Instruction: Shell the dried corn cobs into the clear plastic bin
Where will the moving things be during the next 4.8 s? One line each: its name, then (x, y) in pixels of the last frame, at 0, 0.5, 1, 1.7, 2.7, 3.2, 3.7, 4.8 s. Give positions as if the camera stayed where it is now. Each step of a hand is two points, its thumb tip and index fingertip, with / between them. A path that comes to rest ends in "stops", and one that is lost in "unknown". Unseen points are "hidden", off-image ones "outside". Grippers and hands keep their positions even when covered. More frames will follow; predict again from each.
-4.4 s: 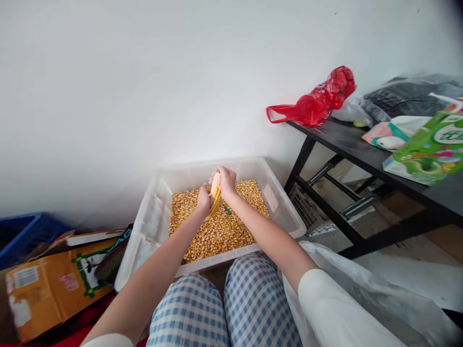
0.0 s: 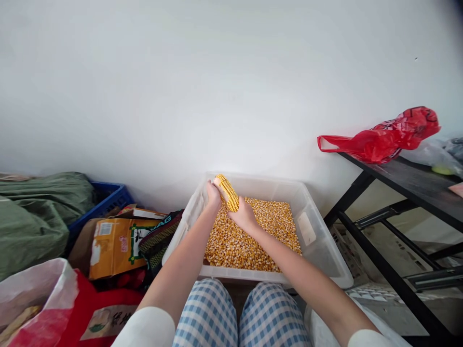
right hand: (230, 212)/(235, 204) (234, 211)/(234, 201) (234, 210)/(238, 201) (228, 216)/(233, 207) (231, 215)/(235, 205) (240, 209)/(239, 200) (237, 211)/(240, 203) (241, 209)/(244, 200)

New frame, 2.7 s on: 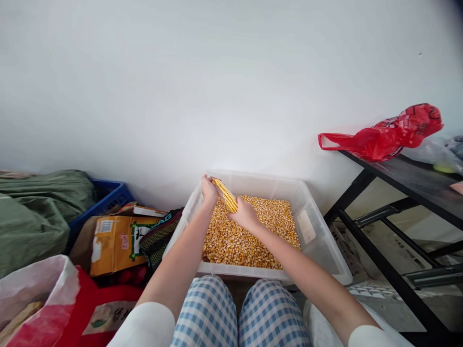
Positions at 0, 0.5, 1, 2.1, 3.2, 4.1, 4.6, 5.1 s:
dried corn cob: (226, 197) (229, 196) (229, 195) (235, 193) (237, 201) (243, 191) (247, 203) (261, 193)
left hand: (205, 174)/(217, 177) (207, 179)/(218, 180) (206, 175)/(221, 178) (209, 177)/(220, 180) (211, 183)/(219, 188) (227, 177)/(232, 181) (245, 177)/(250, 180) (256, 190)/(255, 204)
right hand: (231, 213)/(235, 203) (239, 207)/(239, 198) (237, 209)/(240, 200) (241, 207)/(244, 198) (246, 215)/(245, 205) (242, 204)/(243, 199) (252, 181)/(246, 185) (276, 173)/(271, 178)

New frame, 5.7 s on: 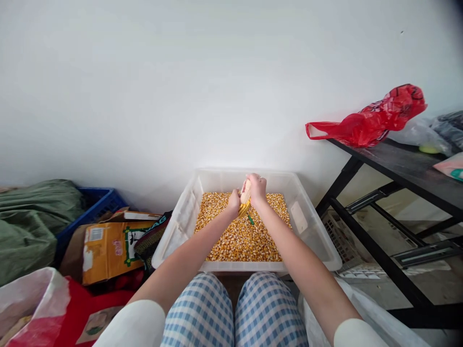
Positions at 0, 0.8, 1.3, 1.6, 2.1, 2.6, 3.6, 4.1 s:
dried corn cob: (245, 197) (254, 188) (249, 195) (255, 189) (250, 194) stops
left hand: (238, 190)/(246, 196) (249, 187)/(247, 202) (229, 184)/(242, 198) (249, 187)/(246, 197) (243, 189)/(245, 202) unknown
right hand: (249, 176)/(250, 182) (270, 169)/(266, 174) (267, 172)/(265, 177) (272, 174)/(269, 178) (263, 175)/(262, 178) (266, 173)/(264, 177) (262, 173)/(262, 176) (263, 171)/(262, 177)

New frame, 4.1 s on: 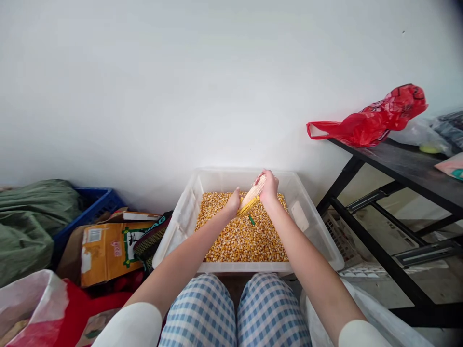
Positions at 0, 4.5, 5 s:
left hand: (239, 188)/(246, 199) (247, 184)/(251, 199) (248, 183)/(249, 193)

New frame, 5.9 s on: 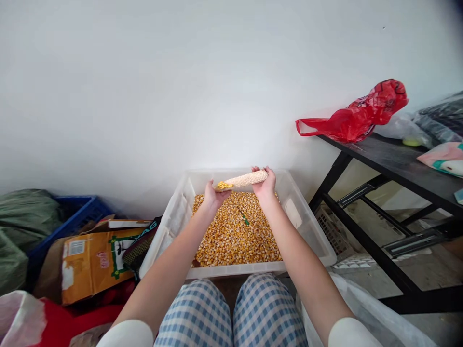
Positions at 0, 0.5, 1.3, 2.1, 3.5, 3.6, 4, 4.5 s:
dried corn cob: (242, 180) (211, 193) (211, 196) (217, 184) (221, 195) (221, 195) (221, 193) (226, 194)
left hand: (213, 181)/(222, 182) (188, 172)/(196, 172) (188, 174)/(204, 177) unknown
right hand: (266, 167)/(264, 171) (219, 210)/(221, 204) (212, 212)/(213, 210) (232, 191)/(231, 188) (216, 210)/(223, 211) (217, 210)/(223, 211) (219, 209)/(224, 208) (222, 208)/(228, 210)

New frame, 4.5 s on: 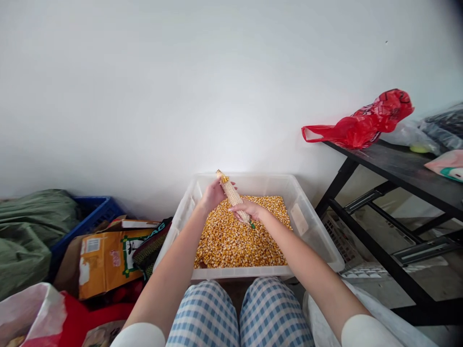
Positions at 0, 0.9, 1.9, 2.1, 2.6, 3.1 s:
left hand: (222, 177)/(228, 180) (230, 181)/(230, 182) (235, 188)/(237, 186) (234, 188)/(235, 182) (230, 182)/(231, 182) (234, 187)/(234, 185)
right hand: (230, 210)/(235, 212) (238, 212)/(240, 208) (242, 213)/(245, 212) (240, 211)/(241, 208) (242, 206)/(241, 200) (240, 208)/(239, 202)

